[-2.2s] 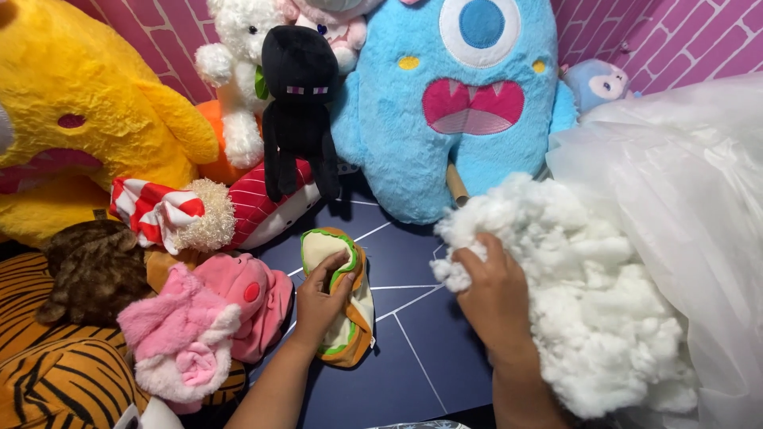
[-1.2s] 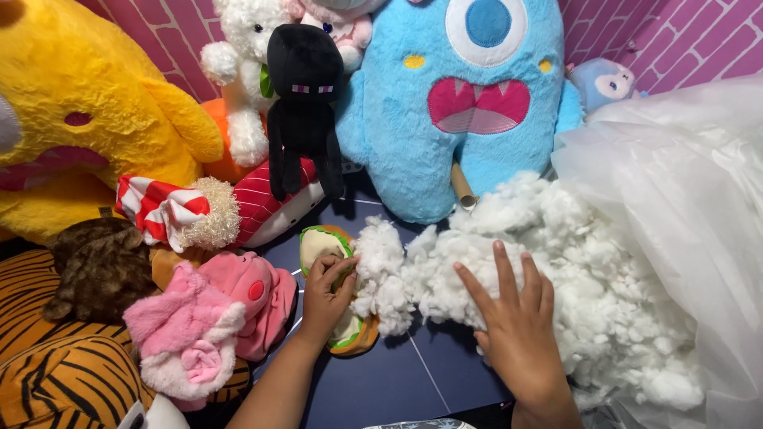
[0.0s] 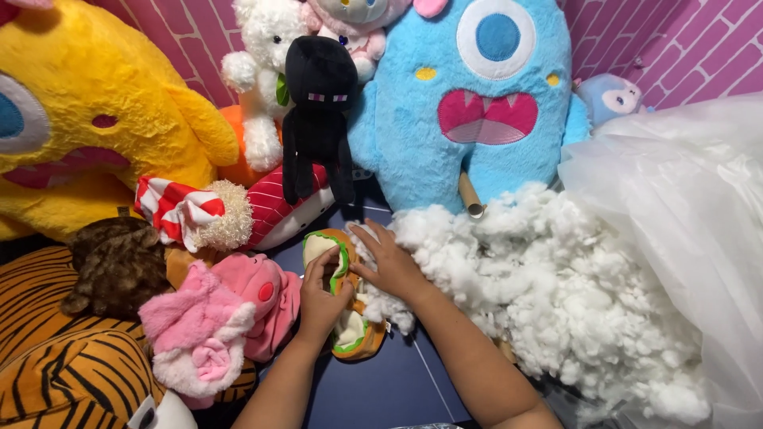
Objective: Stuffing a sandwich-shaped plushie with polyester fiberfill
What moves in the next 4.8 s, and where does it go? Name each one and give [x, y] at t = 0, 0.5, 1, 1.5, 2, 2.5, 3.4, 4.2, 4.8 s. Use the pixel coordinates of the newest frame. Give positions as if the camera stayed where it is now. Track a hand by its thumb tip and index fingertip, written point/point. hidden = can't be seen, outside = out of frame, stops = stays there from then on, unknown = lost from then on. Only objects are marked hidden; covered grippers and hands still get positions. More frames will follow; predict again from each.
large clump of white fiberfill: [384, 286] [385, 280] [383, 296] [383, 307] [377, 318] [379, 319] [388, 328] [389, 332] [399, 343]
left hand: [349, 281]/[337, 246] [325, 263]/[330, 261] [339, 267]/[337, 256] [332, 262]/[331, 251] [357, 272]/[330, 247] [349, 270]/[342, 263] [359, 278]/[361, 268] [348, 273]/[344, 258] [364, 280]/[360, 267]
right hand: [349, 265]/[348, 226] [376, 247]/[379, 228] [366, 262]/[365, 243] [354, 276]/[356, 266] [360, 265]/[352, 261] [354, 265]/[345, 262] [358, 277]/[360, 229] [354, 268]/[358, 259] [355, 270]/[364, 250]

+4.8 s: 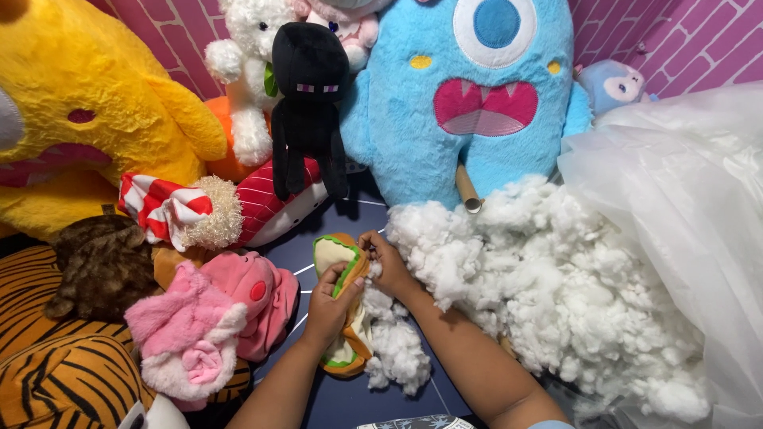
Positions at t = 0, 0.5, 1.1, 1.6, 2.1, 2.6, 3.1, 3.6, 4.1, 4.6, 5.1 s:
sandwich-shaped plushie: [342, 304] [339, 300] [330, 297] [346, 310] [335, 303] [326, 296] [332, 299] [342, 305] [333, 303] [336, 303] [345, 311]
left hand: [357, 279]/[352, 266] [354, 278]/[351, 263] [332, 267]/[332, 255] [367, 295]/[367, 276] [346, 275]/[348, 260] [322, 265]/[323, 250] [341, 275]/[343, 257] [357, 285]/[359, 268] [345, 278]/[347, 262] [351, 285]/[349, 267] [369, 304]/[368, 282]
right hand: [348, 268]/[357, 247] [346, 265]/[354, 256] [349, 264]/[338, 249] [363, 245]/[365, 256] [343, 273]/[353, 262] [352, 268]/[352, 255] [345, 274]/[358, 265] [347, 276]/[367, 260] [355, 272]/[359, 261] [342, 276]/[353, 252] [350, 259]/[356, 242]

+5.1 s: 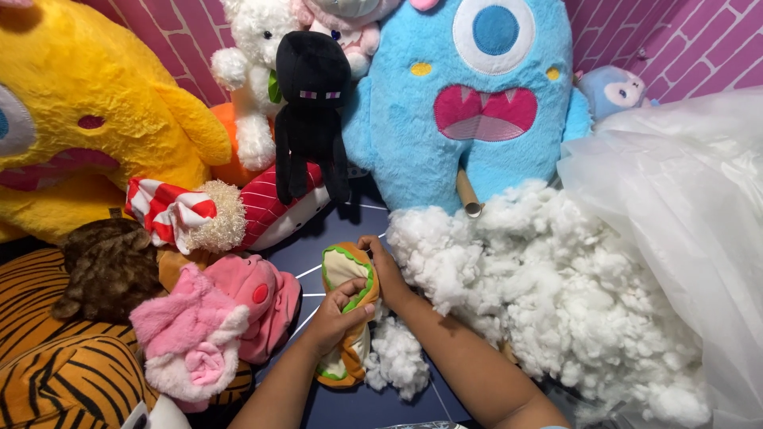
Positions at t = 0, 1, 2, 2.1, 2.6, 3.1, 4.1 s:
sandwich-shaped plushie: [347, 313] [347, 310] [342, 308] [336, 304] [340, 306] [334, 304] [345, 306]
left hand: [370, 307]/[370, 285] [369, 303]/[365, 280] [361, 294]/[364, 276] [347, 284]/[349, 266] [354, 291]/[357, 274] [344, 281]/[346, 266] [361, 295]/[359, 275]
right hand: [352, 262]/[358, 245] [352, 266]/[364, 255] [346, 274]/[360, 261] [342, 276]/[354, 262] [343, 275]/[361, 254] [346, 281]/[351, 246] [343, 280]/[346, 228]

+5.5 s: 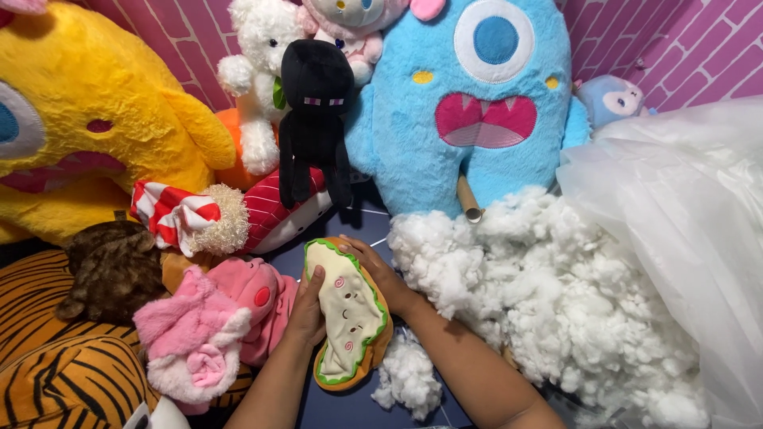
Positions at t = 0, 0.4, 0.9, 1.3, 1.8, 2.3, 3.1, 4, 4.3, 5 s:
left hand: [323, 262]/[324, 250] [338, 268]/[331, 255] [358, 276]/[333, 254] [346, 270]/[325, 251] [351, 276]/[338, 259] [352, 271]/[338, 257] [371, 281]/[349, 261] [357, 272]/[333, 252] [340, 270]/[319, 251] [334, 264]/[323, 249]
right hand: [350, 271]/[340, 240] [344, 290]/[343, 248] [351, 272]/[354, 246] [353, 275]/[345, 242] [353, 264]/[359, 256] [354, 271]/[357, 252] [356, 273]/[363, 252] [361, 249]/[370, 217] [361, 240]/[359, 222] [347, 282]/[351, 234]

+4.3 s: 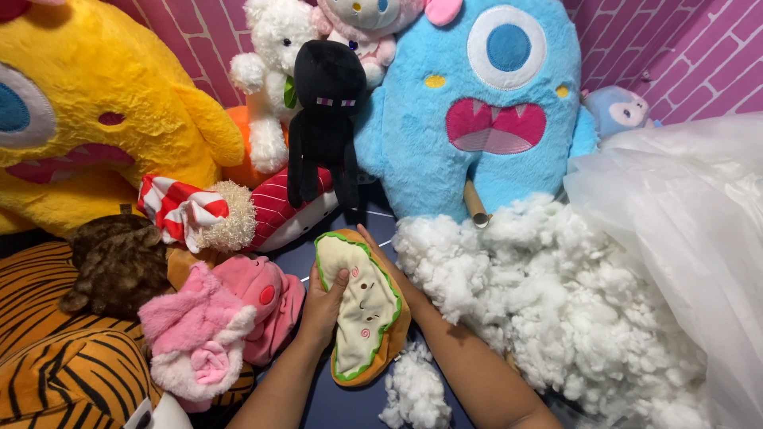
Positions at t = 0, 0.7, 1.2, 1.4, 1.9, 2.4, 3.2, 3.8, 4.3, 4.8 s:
sandwich-shaped plushie: [361, 306] [358, 306] [367, 312] [364, 313] [369, 319] [361, 311] [354, 284] [349, 286] [335, 287] [343, 287]
small tuft of white fiberfill: hidden hidden hidden hidden hidden hidden hidden [396, 246] [390, 253] [373, 268]
left hand: [345, 270]/[324, 250] [339, 264]/[328, 249] [377, 292]/[360, 273] [335, 268]/[340, 262] [362, 276]/[345, 259] [341, 267]/[329, 261] [334, 269]/[318, 253] [376, 292]/[378, 273] [351, 291]/[356, 275] [376, 295]/[361, 282]
right hand: [365, 241]/[363, 223] [351, 282]/[355, 235] [359, 272]/[360, 253] [354, 273]/[358, 257] [354, 273]/[362, 256] [356, 263]/[354, 235] [368, 265]/[363, 253] [388, 254]/[391, 235] [400, 263]/[388, 239] [370, 280]/[370, 256]

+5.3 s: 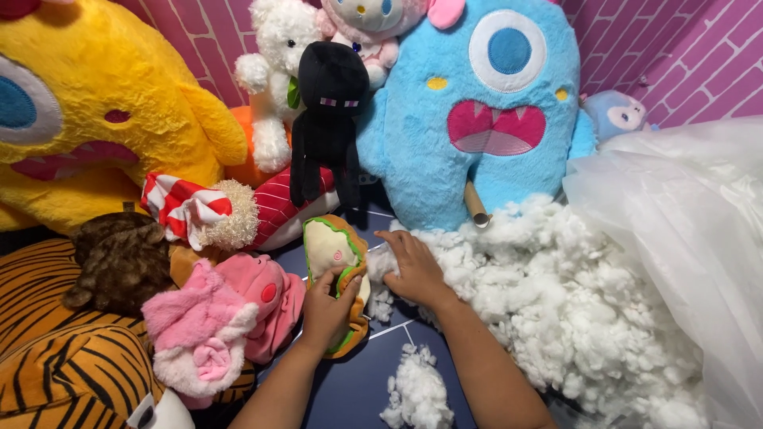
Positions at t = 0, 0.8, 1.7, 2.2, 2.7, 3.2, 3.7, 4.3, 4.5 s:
sandwich-shaped plushie: [337, 285] [340, 287] [346, 290] [345, 290] [349, 290] stops
small tuft of white fiberfill: [380, 267] [361, 268] [361, 275] [369, 280] [383, 273] [375, 271] hidden hidden hidden
left hand: [357, 280]/[353, 269] [335, 274]/[336, 259] [349, 292]/[343, 288] [349, 289]/[349, 282] [362, 290]/[358, 281] [366, 295]/[363, 287] [374, 298]/[367, 295] [377, 301]/[372, 298] [367, 292]/[367, 282]
right hand: [393, 274]/[376, 234] [370, 271]/[356, 261] [359, 284]/[360, 278] [355, 286]/[354, 269] [375, 277]/[377, 267] [364, 274]/[380, 284] [370, 268]/[378, 267] [370, 268]/[370, 277] [375, 282]/[364, 278]

